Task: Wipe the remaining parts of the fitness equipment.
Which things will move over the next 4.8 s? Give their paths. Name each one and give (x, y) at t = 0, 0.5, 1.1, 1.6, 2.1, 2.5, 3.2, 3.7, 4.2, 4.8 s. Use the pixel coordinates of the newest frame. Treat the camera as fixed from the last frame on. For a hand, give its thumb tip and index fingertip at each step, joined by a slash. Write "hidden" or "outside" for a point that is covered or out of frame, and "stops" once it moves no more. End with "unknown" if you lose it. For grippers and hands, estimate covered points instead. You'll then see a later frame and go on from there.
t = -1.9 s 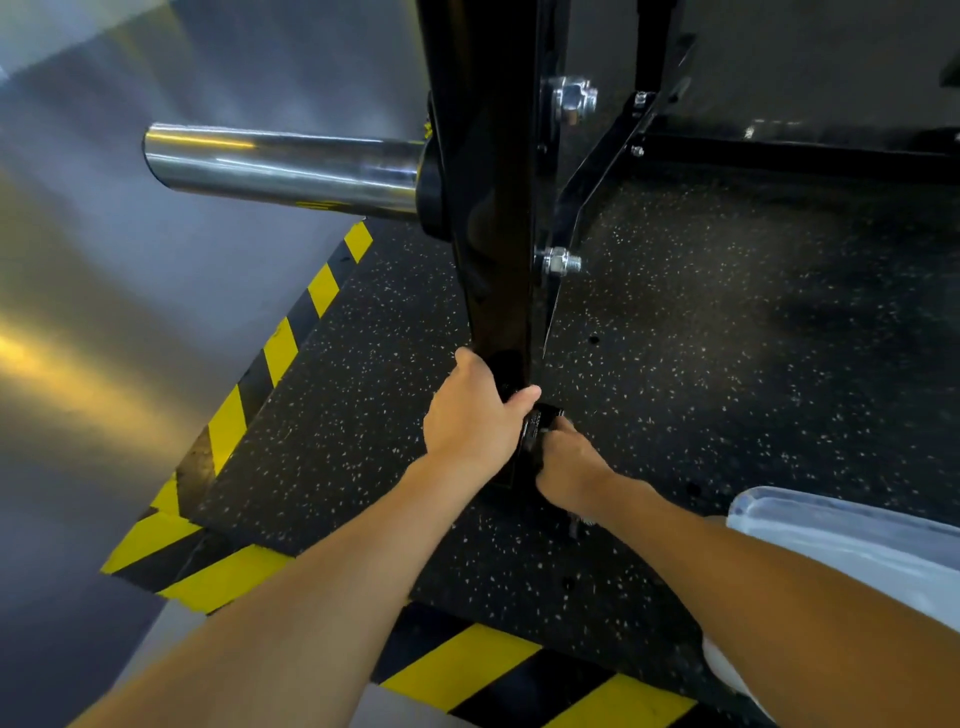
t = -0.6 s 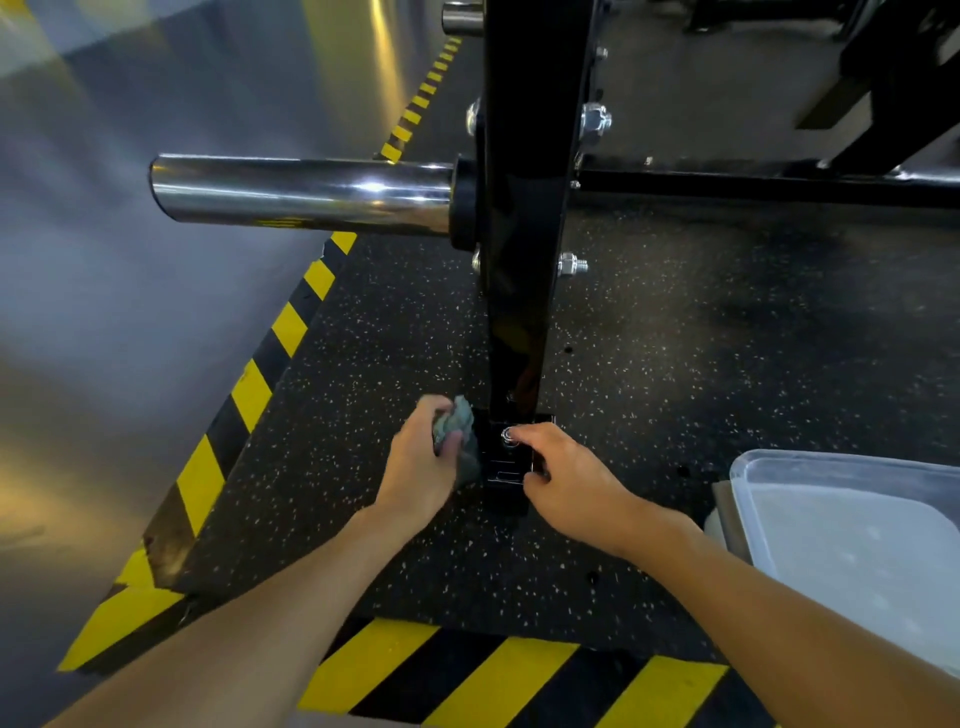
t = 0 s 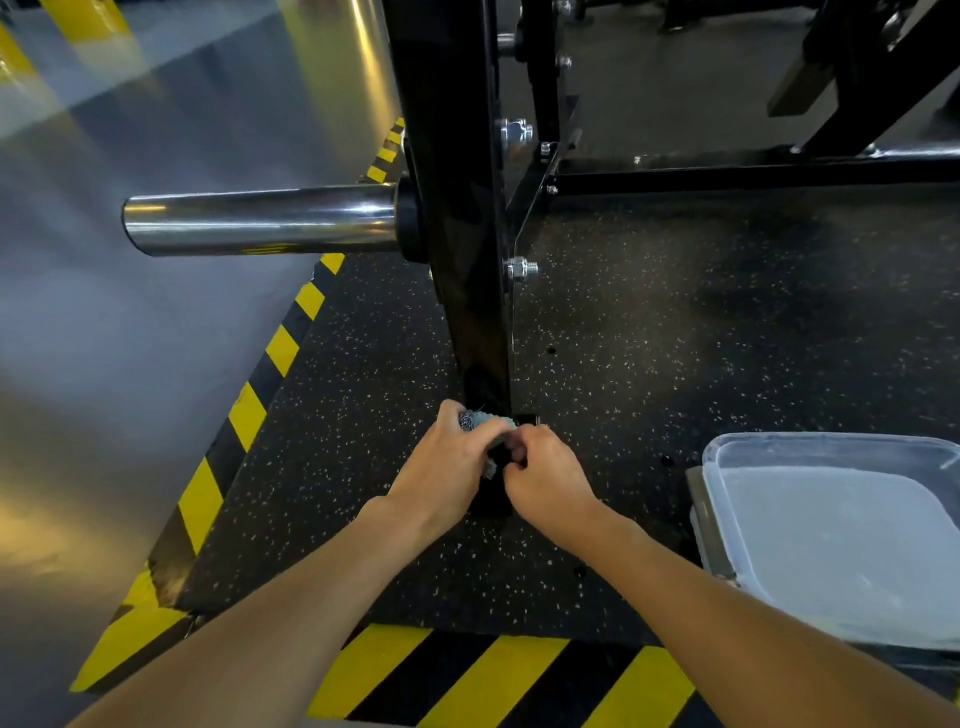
teal cleaning cloth: (480, 429) (463, 451) hidden hidden hidden hidden hidden hidden hidden hidden
left hand: (490, 445)/(516, 417) (458, 443)/(450, 437) unknown

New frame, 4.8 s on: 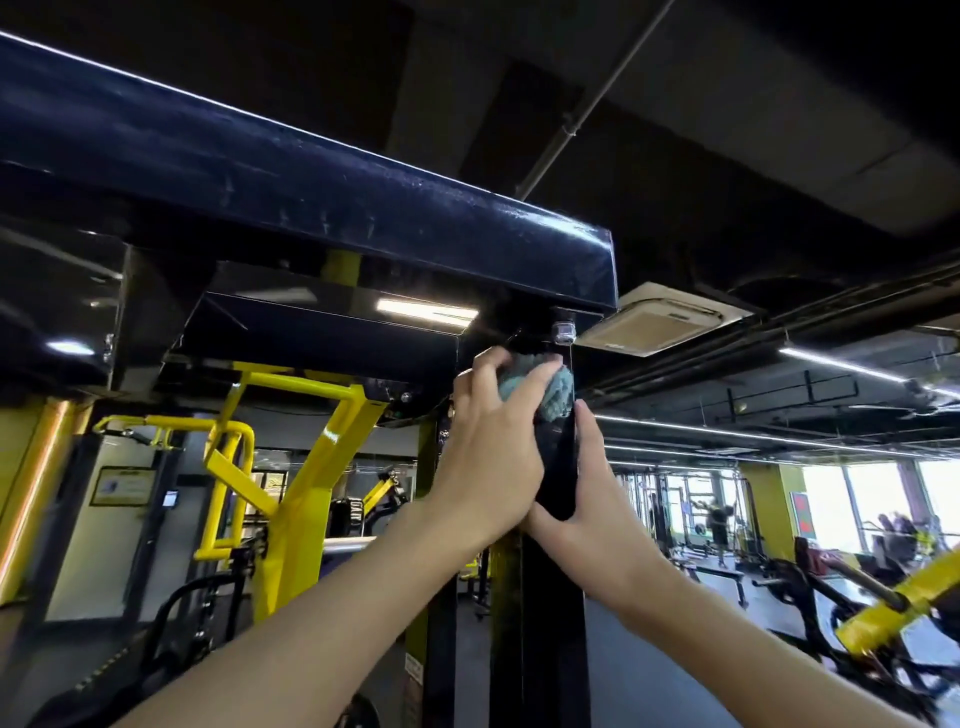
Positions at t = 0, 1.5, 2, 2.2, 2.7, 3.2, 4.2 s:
teal cleaning cloth: (542, 389) outside outside outside outside outside outside
left hand: (524, 410)/(553, 347) outside outside outside outside outside outside
right hand: (505, 490)/(573, 386) outside outside outside outside outside outside

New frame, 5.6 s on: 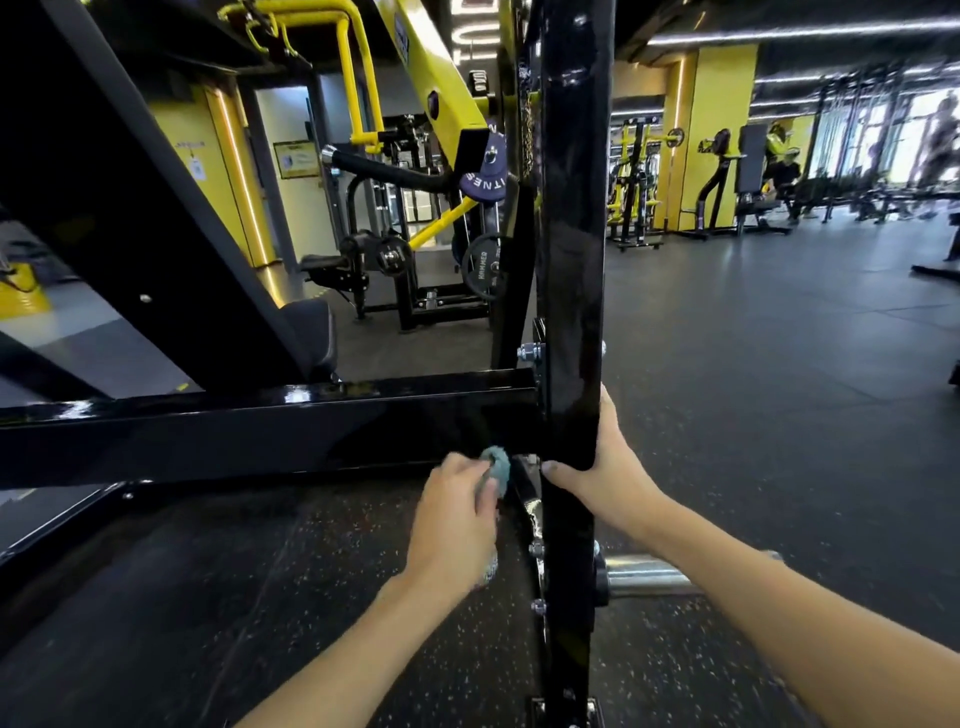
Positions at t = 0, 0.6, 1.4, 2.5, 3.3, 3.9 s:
teal cleaning cloth: (495, 474) (532, 484) (525, 679) (537, 716) (622, 696) (608, 724)
left hand: (489, 473)/(495, 473) (516, 484)/(535, 492) (517, 657)/(535, 640) outside/(548, 727) outside outside
right hand: (545, 468)/(575, 378) (546, 469)/(579, 382) (558, 711)/(572, 664) (572, 696)/(577, 677) (641, 706)/(632, 680) outside/(605, 719)

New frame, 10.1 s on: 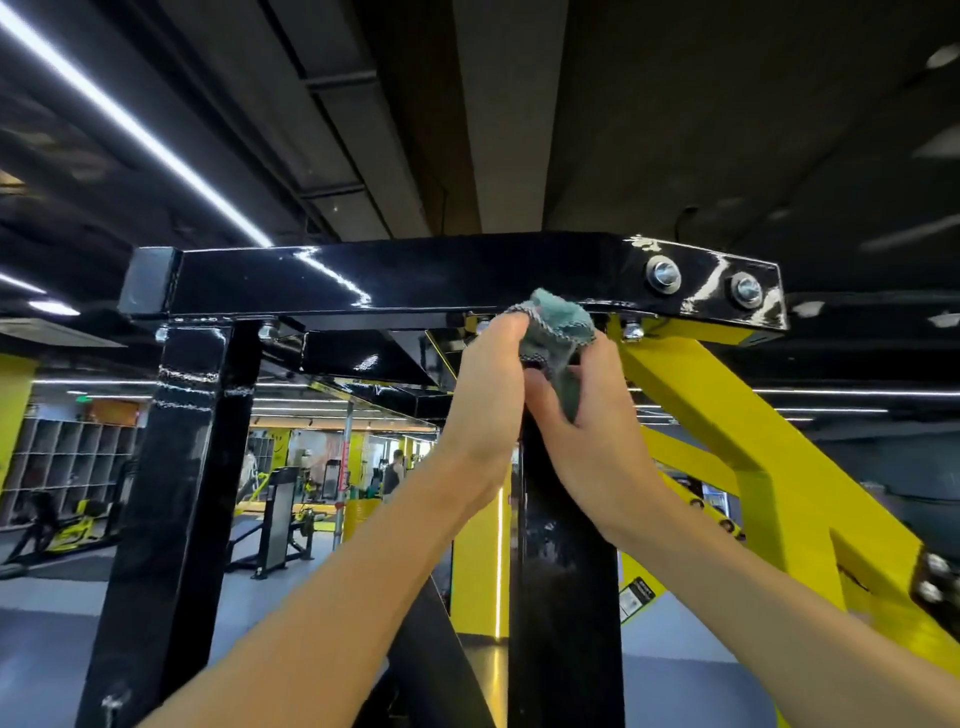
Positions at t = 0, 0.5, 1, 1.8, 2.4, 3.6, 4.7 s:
teal cleaning cloth: (552, 336) (624, 336) (631, 329) outside outside outside hidden
left hand: (534, 325)/(591, 328) (542, 420)/(539, 344) (545, 411)/(541, 342) outside unknown
right hand: (523, 371)/(539, 327) (583, 341)/(575, 378) (595, 328)/(575, 352) outside unknown

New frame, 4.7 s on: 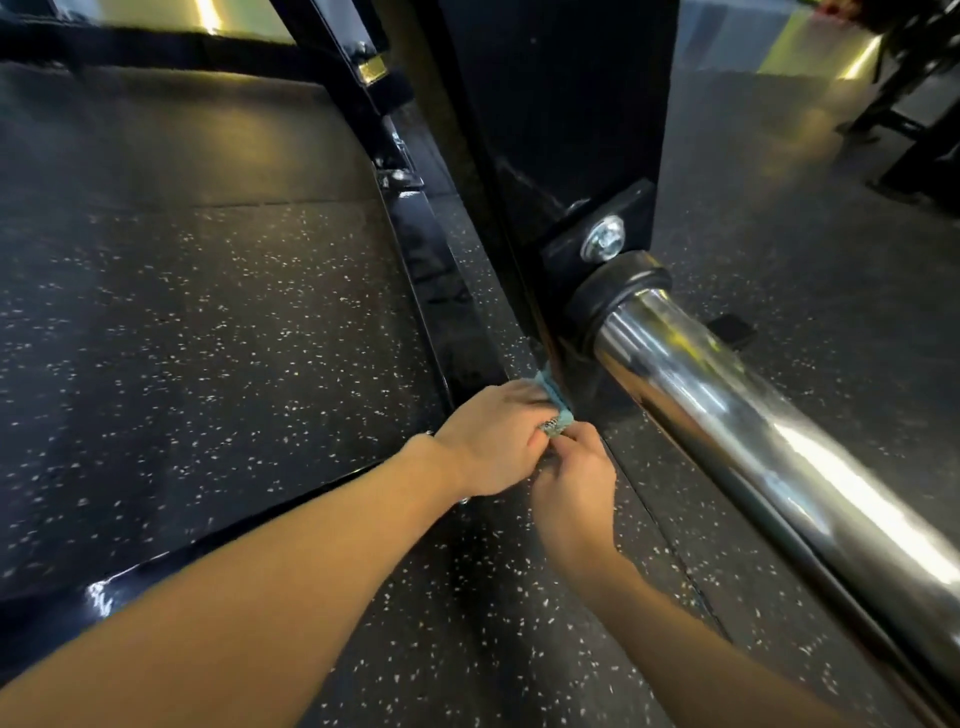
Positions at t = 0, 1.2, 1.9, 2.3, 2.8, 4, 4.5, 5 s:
teal cleaning cloth: (554, 407) hidden (407, 396) hidden hidden hidden hidden hidden
left hand: (545, 426)/(556, 424) (432, 414)/(457, 428) (378, 399)/(422, 386) unknown
right hand: (555, 469)/(526, 453) (452, 446)/(451, 391) (430, 439)/(453, 360) unknown

